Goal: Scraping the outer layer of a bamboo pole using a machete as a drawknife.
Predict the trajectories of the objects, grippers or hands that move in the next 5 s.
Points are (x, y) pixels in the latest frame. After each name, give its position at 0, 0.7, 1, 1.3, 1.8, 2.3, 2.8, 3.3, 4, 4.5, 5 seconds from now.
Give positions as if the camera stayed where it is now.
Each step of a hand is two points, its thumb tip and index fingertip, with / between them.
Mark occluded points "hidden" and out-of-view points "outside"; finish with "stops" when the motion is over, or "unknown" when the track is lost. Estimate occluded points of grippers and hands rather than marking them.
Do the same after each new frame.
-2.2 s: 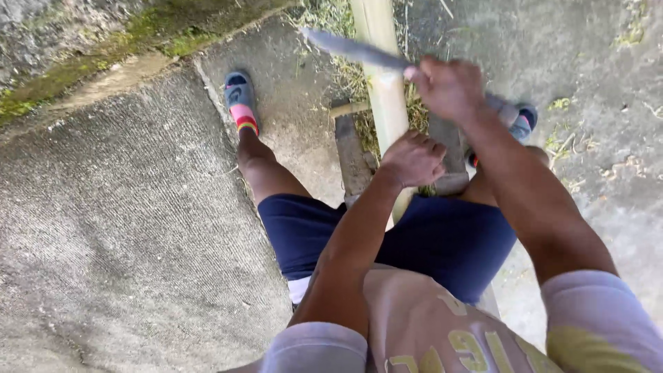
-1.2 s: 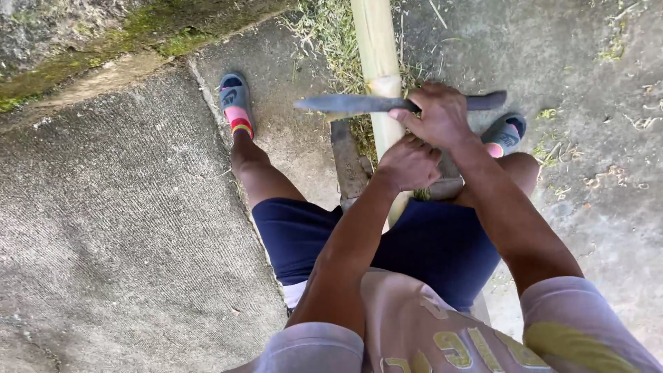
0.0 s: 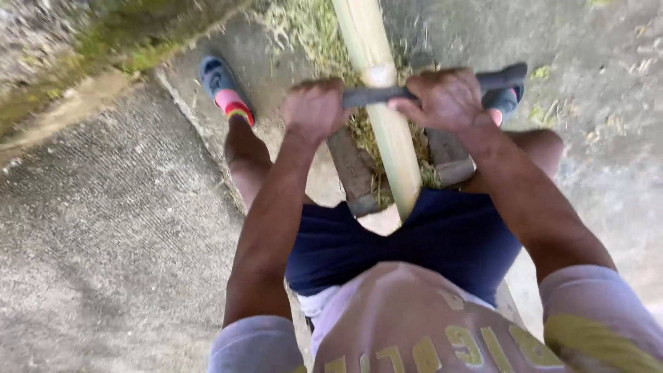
machete: (406, 93) (410, 88) (409, 83) (409, 92) (408, 98) (411, 87) (410, 99) (416, 115) (410, 91) (403, 48) (409, 54)
left hand: (352, 99)/(334, 94) (359, 92)/(328, 92) (357, 102)/(327, 91) (356, 96)/(331, 92) (342, 90)/(332, 86) (349, 107)/(337, 98) (353, 110)/(340, 94) (346, 117)/(342, 114) (349, 98)/(340, 89) (358, 62)/(329, 64) (368, 64)/(340, 59)
right hand: (392, 106)/(422, 99) (392, 103)/(424, 98) (389, 100)/(420, 98) (390, 106)/(423, 103) (409, 73)/(425, 79) (412, 72)/(422, 77) (416, 79)/(425, 79) (416, 98)/(422, 87) (411, 66)/(419, 44) (399, 53)/(420, 62) (410, 63)/(429, 69)

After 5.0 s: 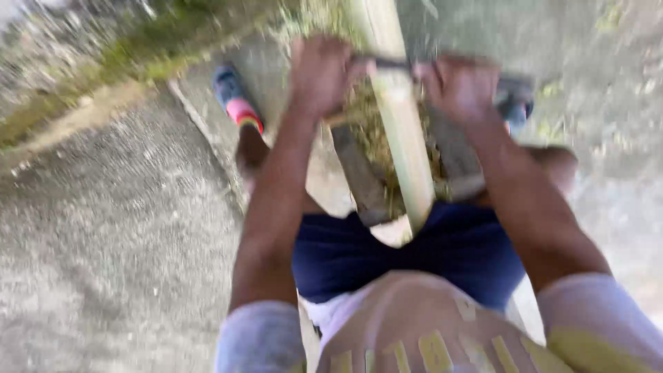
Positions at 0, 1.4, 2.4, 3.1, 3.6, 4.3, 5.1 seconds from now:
machete: (412, 67) (417, 81) (427, 118) (426, 88) (425, 70) (417, 107) (411, 101)
left hand: (372, 77)/(344, 72) (374, 74)/(349, 66) (358, 117)/(347, 121) (356, 100)/(347, 106) (367, 98)/(343, 95) (368, 117)/(342, 110) (353, 96)/(343, 99)
right hand: (413, 76)/(432, 83) (415, 72)/(434, 90) (429, 116)/(436, 106) (425, 79)/(437, 90) (431, 82)/(434, 87) (432, 95)/(433, 98) (428, 93)/(430, 101)

